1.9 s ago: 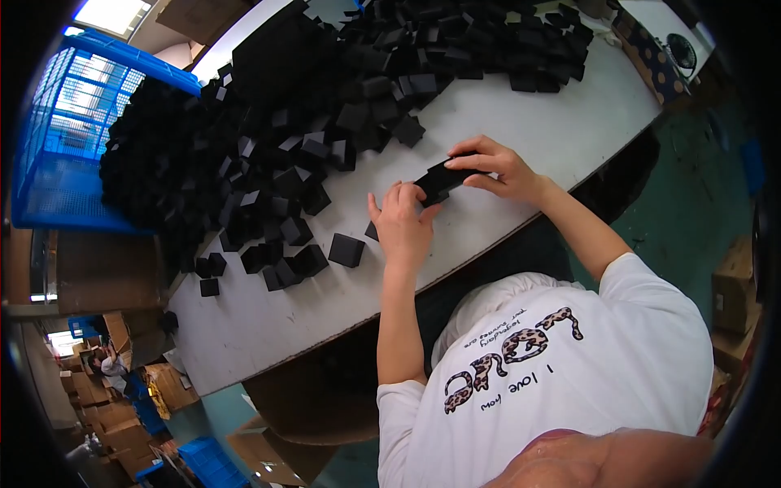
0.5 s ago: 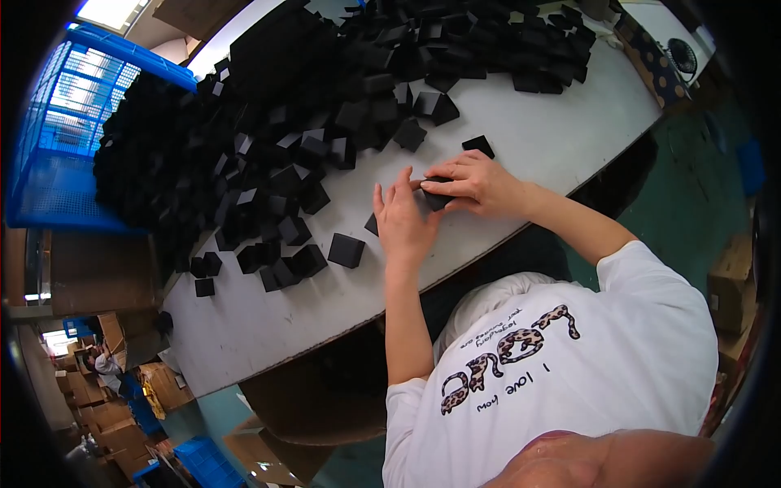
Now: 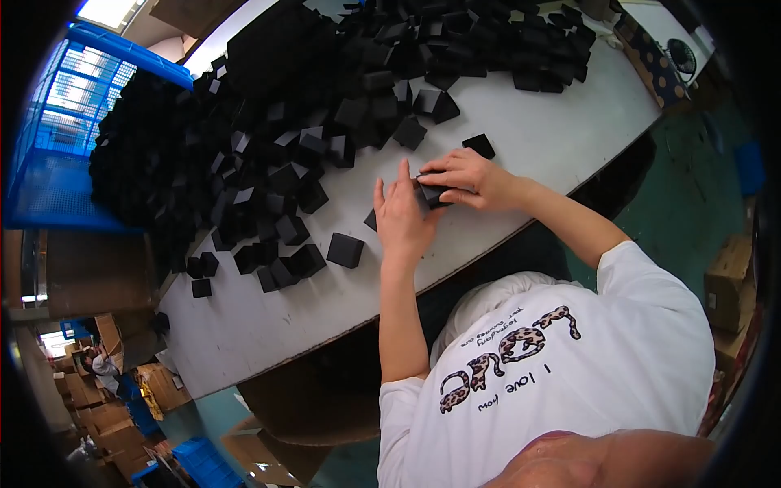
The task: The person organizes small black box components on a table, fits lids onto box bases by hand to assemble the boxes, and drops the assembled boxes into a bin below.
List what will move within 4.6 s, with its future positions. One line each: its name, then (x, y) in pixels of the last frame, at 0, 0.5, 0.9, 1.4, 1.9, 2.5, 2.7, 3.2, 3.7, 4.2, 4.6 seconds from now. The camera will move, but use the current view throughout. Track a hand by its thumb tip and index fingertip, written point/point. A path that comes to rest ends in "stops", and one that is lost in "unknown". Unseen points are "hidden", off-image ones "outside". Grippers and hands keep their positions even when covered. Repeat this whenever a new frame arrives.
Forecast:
small black box: (345, 250) (345, 250) (345, 250) (345, 250) (345, 250) (345, 250) (345, 250) (345, 250) (345, 250) (327, 245) hidden
small black box: (372, 220) (372, 220) (372, 220) (372, 220) (372, 220) (372, 220) (372, 220) (372, 220) (372, 220) (352, 235) hidden
small black box: (430, 198) (407, 198) (384, 204) (384, 204) (384, 204) (384, 204) (384, 204) (384, 204) (384, 204) hidden hidden
small black box: hidden hidden hidden (438, 164) (483, 127) (472, 130) (468, 139) (458, 141) (450, 130) (401, 220) hidden
black box lid: (433, 189) (408, 191) hidden hidden hidden hidden hidden hidden hidden hidden hidden
black square insert: (478, 148) (478, 148) (441, 99) (461, 125) hidden hidden hidden hidden hidden hidden hidden
black box lid: (444, 107) (444, 107) (444, 107) (444, 107) (477, 61) (472, 130) (471, 138) (463, 137) hidden hidden hidden
left hand: (426, 209)/(393, 189) (344, 351)/(316, 346) (309, 234)/(300, 237) (436, 200)/(399, 168) (464, 179)/(431, 137) (465, 172)/(447, 136) (465, 171)/(433, 131) (460, 180)/(413, 135) (444, 195)/(424, 147) (349, 141)/(355, 130) (454, 168)/(440, 134)
right hand: (478, 129)/(475, 113) (437, 132)/(434, 116) (427, 134)/(427, 117) (455, 163)/(436, 145) (474, 171)/(452, 151) (498, 85)/(492, 63) (482, 126)/(471, 107) (443, 153)/(433, 145) (439, 155)/(430, 140) (449, 153)/(431, 135) (469, 136)/(456, 117)

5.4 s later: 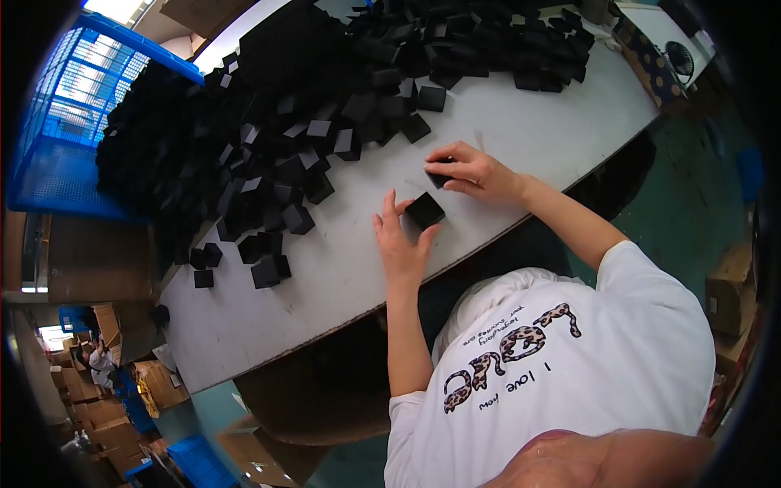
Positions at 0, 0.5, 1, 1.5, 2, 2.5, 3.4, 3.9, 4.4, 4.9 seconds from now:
small black box: (425, 211) (423, 233) (412, 239) (433, 211) (442, 210) (354, 284) stops
black square insert: (439, 172) (425, 223) hidden hidden hidden hidden hidden hidden hidden hidden
black box lid: hidden hidden (446, 115) (437, 183) (443, 204) hidden hidden hidden hidden hidden
small black box: hidden hidden hidden hidden hidden hidden (422, 209) (417, 205) (430, 208) (312, 323)
black box lid: hidden hidden hidden (433, 145) (433, 145) (433, 145) (433, 145) (413, 174) (434, 200) hidden
left hand: (444, 209)/(405, 165) (438, 222)/(421, 175) (319, 221)/(310, 220) (434, 212)/(410, 172) (446, 206)/(428, 168) (439, 208)/(435, 177) (410, 244)/(387, 205) (303, 240)/(285, 248) (423, 221)/(413, 207) (429, 222)/(396, 192)
right hand: (446, 192)/(429, 165) (443, 206)/(426, 191) (403, 147)/(384, 126) (457, 185)/(440, 166) (510, 117)/(498, 100) (465, 165)/(453, 136) (425, 167)/(404, 149) (442, 192)/(438, 190) (453, 191)/(438, 169) (435, 218)/(432, 214)

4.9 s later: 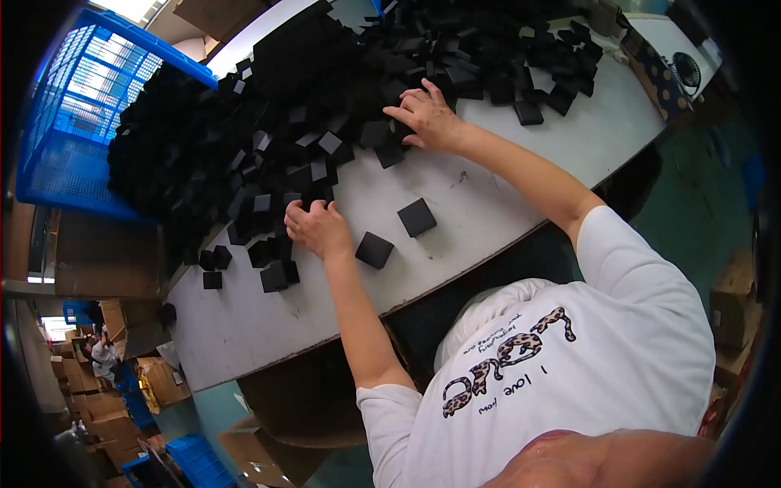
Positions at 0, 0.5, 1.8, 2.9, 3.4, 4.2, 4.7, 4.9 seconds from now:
small black box: (315, 203) (425, 195) (339, 199) (359, 240) stops
small black box: hidden hidden hidden (267, 281) (369, 238) (403, 214) (423, 208) (418, 212)
black box lid: hidden hidden hidden (379, 164) (379, 164) (379, 164) (437, 138) (422, 205)
black square insert: hidden hidden hidden (387, 196) (397, 217) (407, 211) hidden hidden
left hand: (438, 210)/(406, 178) (434, 210)/(418, 191) (420, 215)/(387, 188) (357, 295)/(325, 290) (267, 325)/(258, 331) (430, 231)/(387, 200) (438, 222)/(400, 194) (439, 217)/(406, 190)
right hand: (443, 206)/(441, 201) (453, 128)/(455, 115) (429, 213)/(405, 198) (451, 209)/(432, 197) (365, 158)/(363, 141) (430, 229)/(409, 224) (442, 217)/(438, 210) (442, 220)/(437, 210)

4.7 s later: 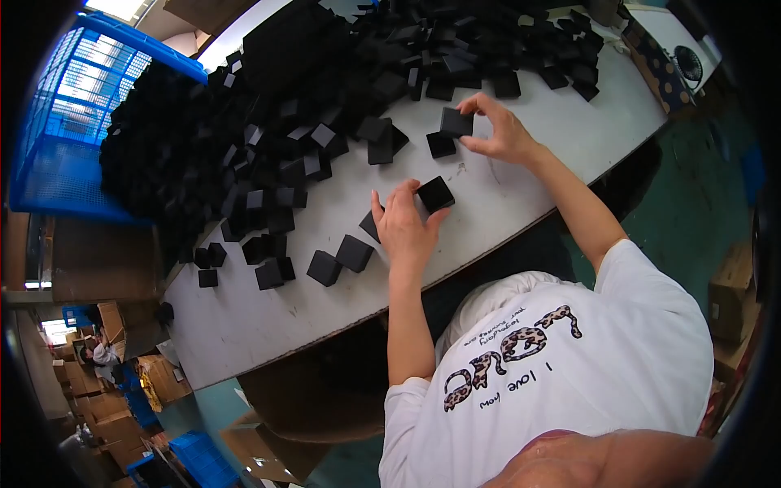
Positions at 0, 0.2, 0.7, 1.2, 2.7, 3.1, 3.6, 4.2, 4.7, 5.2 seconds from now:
small black box: (434, 195) (429, 199) (545, 172) (584, 149) hidden hidden hidden hidden hidden hidden
black box lid: (456, 122) (437, 191) (532, 164) (590, 145) hidden hidden hidden hidden hidden hidden
small black box: (270, 274) (270, 274) (270, 274) (270, 274) (270, 274) (335, 190) (463, 184) (446, 193) (418, 237) (399, 273)
left hand: (449, 210)/(412, 179) (450, 206)/(419, 175) (464, 196)/(466, 161) (496, 183)/(488, 147) (305, 242)/(277, 237) (383, 200)/(375, 192) (452, 207)/(433, 162) (451, 209)/(442, 168) (444, 200)/(444, 166) (437, 204)/(386, 159)
right hand: (455, 206)/(452, 197) (454, 208)/(450, 198) (587, 39)/(596, 27) (568, 77)/(581, 52) (519, 136)/(518, 117) (438, 145)/(440, 122) (470, 130)/(460, 120) (444, 165)/(446, 152) (499, 149)/(498, 137) (409, 174)/(410, 173)

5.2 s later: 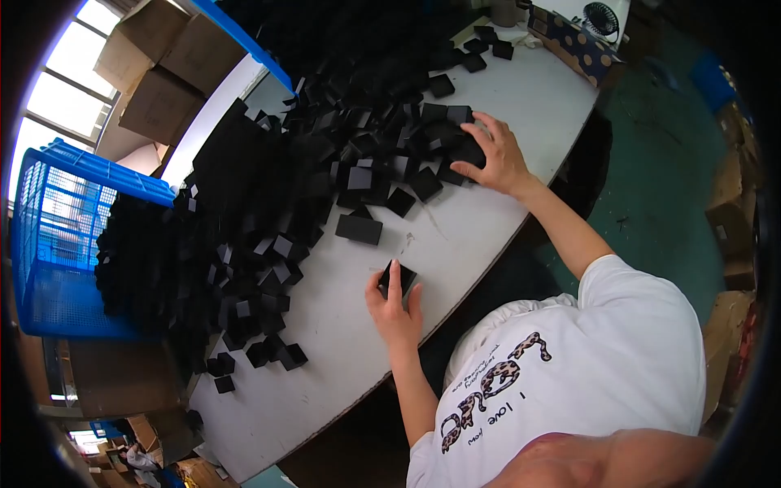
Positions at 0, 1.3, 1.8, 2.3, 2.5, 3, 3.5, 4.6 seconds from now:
small black box: (398, 279) (373, 240) stops
small black box: (292, 356) (292, 356) (315, 272) (398, 252) (400, 236) (425, 207) (430, 196) (438, 190)
black box lid: hidden hidden hidden hidden (428, 216) (446, 201) (480, 192) (480, 192)
left hand: (434, 212)/(384, 169) (428, 217)/(396, 180) (413, 218)/(376, 179) (399, 241)/(373, 207) (293, 242)/(278, 243) (446, 205)/(426, 172) (456, 198)/(440, 157) (442, 205)/(421, 153)
right hand: (406, 183)/(407, 182) (451, 171)/(431, 155) (431, 209)/(403, 198) (471, 213)/(458, 192) (490, 209)/(480, 194) (466, 191)/(452, 175) (488, 171)/(480, 146) (438, 196)/(425, 175)

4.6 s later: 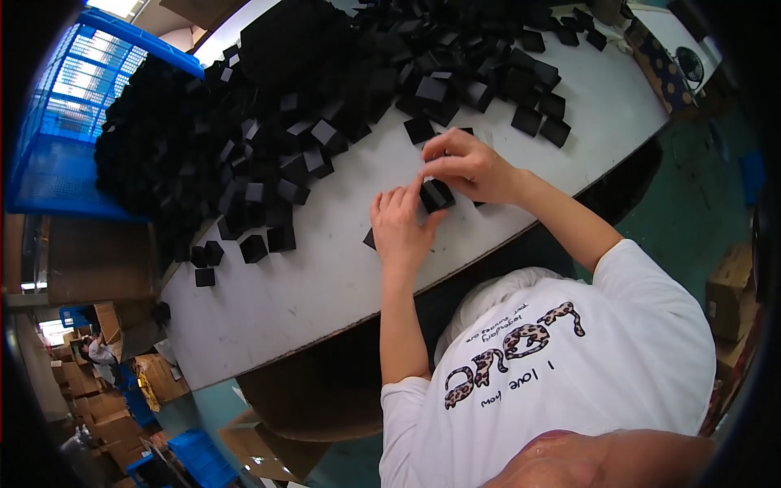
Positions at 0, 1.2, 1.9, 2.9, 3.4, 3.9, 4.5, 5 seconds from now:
small black box: (434, 196) (275, 321) (244, 365) hidden hidden hidden hidden hidden
black box lid: (478, 199) (282, 301) hidden hidden hidden hidden hidden hidden
small black box: (281, 238) (281, 238) (195, 438) (246, 343) (247, 351) (256, 348) (247, 349) (279, 446)
black box lid: hidden (330, 158) (330, 158) (330, 158) (245, 324) (263, 318) (256, 321) hidden
left hand: (438, 211)/(416, 158) (329, 395)/(292, 396) (330, 284)/(297, 265) (430, 297)/(414, 271) (428, 304)/(356, 274) (427, 295)/(354, 262) (426, 303)/(373, 266) (349, 413)/(312, 402)
right hand: (434, 202)/(421, 180) (449, 182)/(436, 159) (465, 226)/(456, 203) (550, 164)/(558, 131) (429, 302)/(397, 282) (402, 246)/(403, 244) (407, 281)/(398, 267) (435, 267)/(418, 254)

